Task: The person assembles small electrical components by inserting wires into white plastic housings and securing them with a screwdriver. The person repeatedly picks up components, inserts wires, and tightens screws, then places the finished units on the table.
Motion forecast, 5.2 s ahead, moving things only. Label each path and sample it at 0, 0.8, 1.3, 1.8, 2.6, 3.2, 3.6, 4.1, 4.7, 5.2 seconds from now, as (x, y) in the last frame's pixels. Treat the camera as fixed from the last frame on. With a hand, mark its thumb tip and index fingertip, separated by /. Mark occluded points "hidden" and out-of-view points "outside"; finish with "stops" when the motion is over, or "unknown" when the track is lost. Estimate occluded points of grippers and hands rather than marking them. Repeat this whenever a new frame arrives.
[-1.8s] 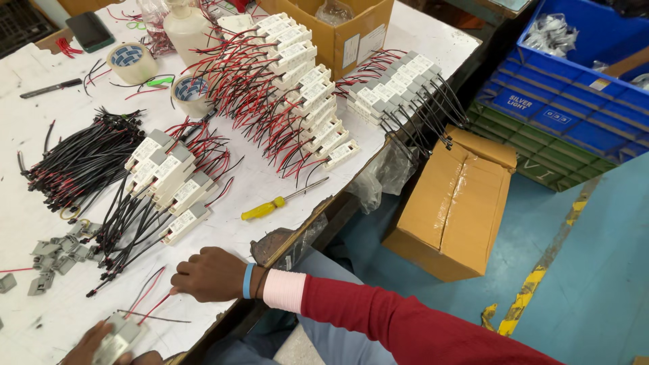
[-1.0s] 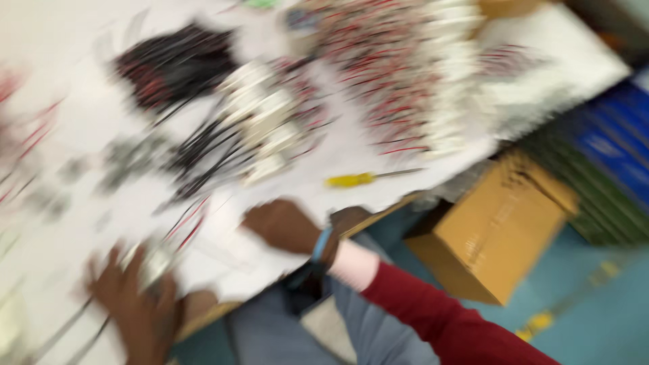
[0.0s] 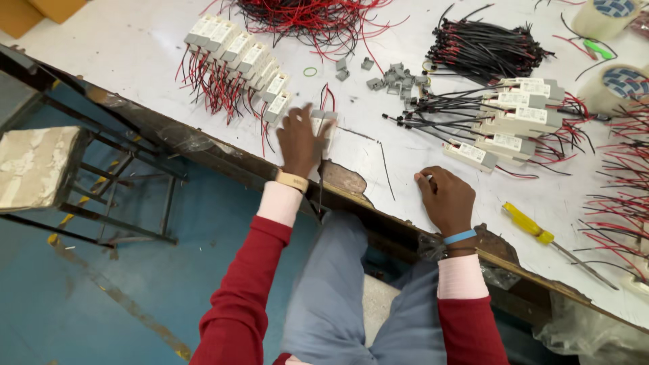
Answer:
white driver with black lead: hidden hidden hidden hidden (420, 175) (426, 172) (407, 171) (414, 172) (416, 171) (442, 168)
white driver with black lead: (469, 155) (469, 155) (453, 159) (435, 162) (415, 187) (420, 185) (409, 182) stops
small grey end cap: hidden hidden hidden hidden hidden (406, 146) (414, 169) (420, 169) (407, 168) (426, 164)
left hand: (330, 123)/(307, 105) (357, 121)/(349, 91) (479, 156)/(496, 143) (438, 158)/(442, 144) (402, 99)/(410, 94) (399, 142)/(407, 140) (398, 155)/(402, 148) (400, 165)/(399, 161) stops
right hand: (417, 175)/(422, 175) (422, 176)/(428, 176) (455, 175)/(476, 157) (447, 175)/(454, 149) (405, 198)/(421, 176) (410, 186)/(428, 155) (413, 182)/(421, 168) (411, 177)/(420, 164) (410, 176)/(406, 161) (436, 81)/(443, 75)

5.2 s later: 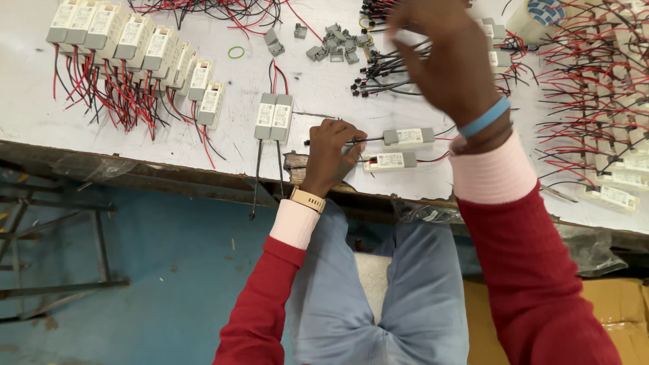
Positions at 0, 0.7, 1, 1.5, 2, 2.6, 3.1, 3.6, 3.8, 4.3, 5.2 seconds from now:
white driver with black lead: (408, 137) (406, 135) (391, 138) (390, 134) (265, 101) (281, 91) (258, 99) (261, 85) (253, 84) (230, 43) (268, 116)
white driver with black lead: (390, 161) (390, 161) (390, 161) (390, 161) (399, 154) (406, 152) stops
left hand: (363, 148)/(363, 139) (361, 145)/(361, 141) (361, 145)/(361, 140) (379, 144)/(375, 130) (268, 102)/(255, 106) (260, 107)/(260, 80) (247, 112)/(266, 83) (257, 104)/(242, 86) (257, 92)/(234, 90) (239, 56)/(213, 61) (315, 57)/(321, 42)
right hand: (399, 46)/(406, 38) outside/(395, 4) (344, 77)/(349, 76) (398, 138)/(399, 123) (395, 146)/(400, 139) (388, 159)/(396, 140) (389, 158)/(396, 140) (392, 156)/(398, 140) (392, 155)/(398, 140) (393, 155)/(400, 140) (396, 162)/(400, 141)

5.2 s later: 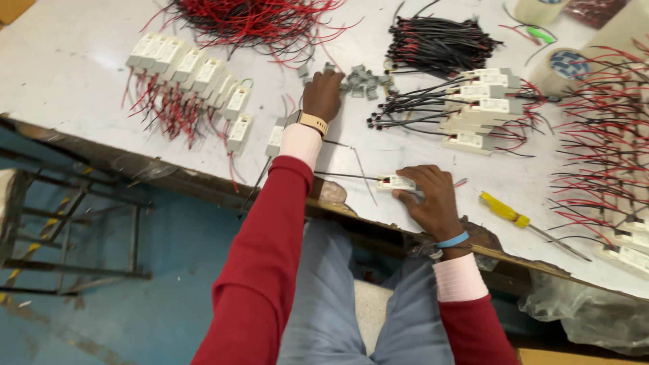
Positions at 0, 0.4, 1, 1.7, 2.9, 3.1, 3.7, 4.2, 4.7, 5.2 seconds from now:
white driver with black lead: (400, 184) (400, 183) (392, 182) (403, 189) (412, 192) (407, 192) (392, 190) (383, 189) (295, 105) (315, 151)
small grey end cap: (330, 70) (349, 108) (405, 175) (400, 185) (392, 188) (388, 188) (379, 189) (367, 190) (277, 122) hidden
left hand: (335, 91)/(341, 79) (359, 116)/(364, 104) (381, 181)/(382, 171) (377, 182)/(376, 173) (347, 178)/(355, 178) (346, 178)/(351, 182) (376, 182)/(376, 171) (383, 200)/(380, 181) (294, 127)/(279, 112) (316, 158)/(301, 167)
right hand: (393, 193)/(398, 173) (393, 193)/(403, 168) (403, 181)/(406, 171) (398, 192)/(398, 176) (405, 86)/(415, 70) (353, 121)/(358, 115) (382, 198)/(386, 177) (381, 199)/(387, 179) (401, 179)/(417, 159) (400, 181)/(405, 173)

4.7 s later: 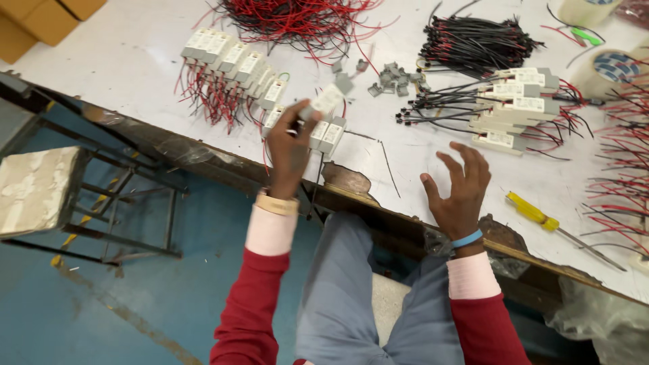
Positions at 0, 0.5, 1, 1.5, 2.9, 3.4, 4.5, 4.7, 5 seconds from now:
white driver with black lead: (326, 99) (341, 147) (342, 136) hidden hidden hidden (344, 135) stops
white driver with black lead: hidden hidden hidden hidden (476, 130) (441, 167) (426, 175) stops
small grey end cap: (308, 114) hidden hidden hidden hidden hidden (339, 148) stops
left hand: (323, 120)/(311, 105) (342, 151)/(327, 159) (345, 153)/(338, 147) (378, 87)/(377, 83) (474, 146)/(477, 130) (414, 168)/(414, 148) (411, 181)/(420, 151) (405, 177)/(418, 153) (404, 175)/(415, 158)
right hand: (424, 175)/(441, 156) (422, 178)/(428, 170) (424, 177)/(428, 172) (428, 173)/(431, 169) (504, 164)/(518, 157) (451, 178)/(459, 157) (414, 187)/(420, 168) stops

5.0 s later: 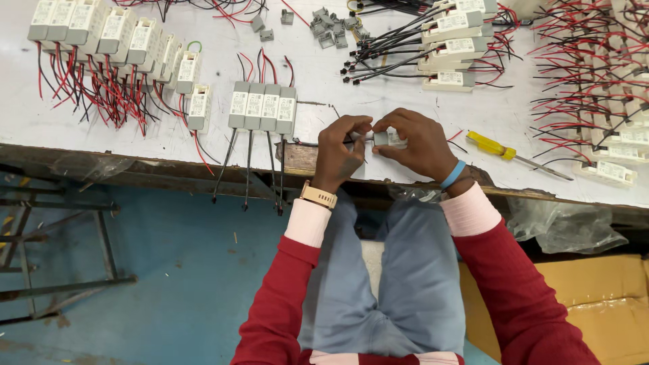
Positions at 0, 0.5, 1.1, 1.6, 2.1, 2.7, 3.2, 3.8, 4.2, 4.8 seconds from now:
white driver with black lead: (390, 139) (391, 140) (382, 141) (396, 140) (395, 138) (218, 91) stops
white driver with only thin red and black wires: (199, 106) (199, 106) (199, 106) (199, 106) (199, 106) (199, 106) (189, 97) (322, 104) (399, 135) (409, 112)
small grey end cap: (381, 139) (382, 140) (377, 141) (378, 140) (374, 141) hidden hidden (219, 113) stops
left hand: (360, 139)/(370, 118) (356, 138)/(366, 124) (335, 131)/(343, 125) (338, 128)/(347, 129) (384, 151)/(379, 129) (232, 96)/(207, 97) (223, 95)/(197, 99) (321, 110)/(289, 79) (376, 116)/(367, 107) (342, 61)/(350, 48)
right hand: (375, 153)/(377, 129) (377, 155)/(374, 130) (335, 79)/(344, 63) outside/(403, 6) (422, 80)/(425, 81) (415, 110)/(415, 109) (411, 113)/(411, 114) (410, 116)/(409, 119) (389, 153)/(393, 123) (404, 137)/(404, 116)

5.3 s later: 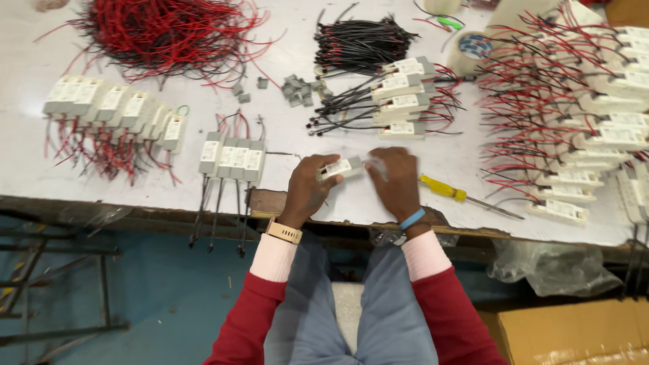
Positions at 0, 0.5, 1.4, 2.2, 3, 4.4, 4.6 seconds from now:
white driver with only thin red and black wires: (340, 169) (161, 113) (167, 125) stops
pair of white drivers with black leads: hidden hidden (410, 66) (425, 68) (358, 186) (374, 183) (369, 189)
pair of white drivers with black leads: hidden hidden hidden hidden (414, 65) (387, 37) (381, 130)
left hand: (342, 175)/(335, 154) (174, 120)/(155, 112) (219, 103)/(211, 92) (424, 89)/(421, 48) (362, 202)/(356, 168) (366, 68)/(369, 34) (359, 148)/(364, 113)
right hand: (371, 165)/(374, 152) (374, 160)/(377, 157) (371, 164)/(372, 161) (383, 160)/(384, 159) (360, 174)/(366, 166) (371, 206)/(374, 178) (368, 212)/(371, 185)

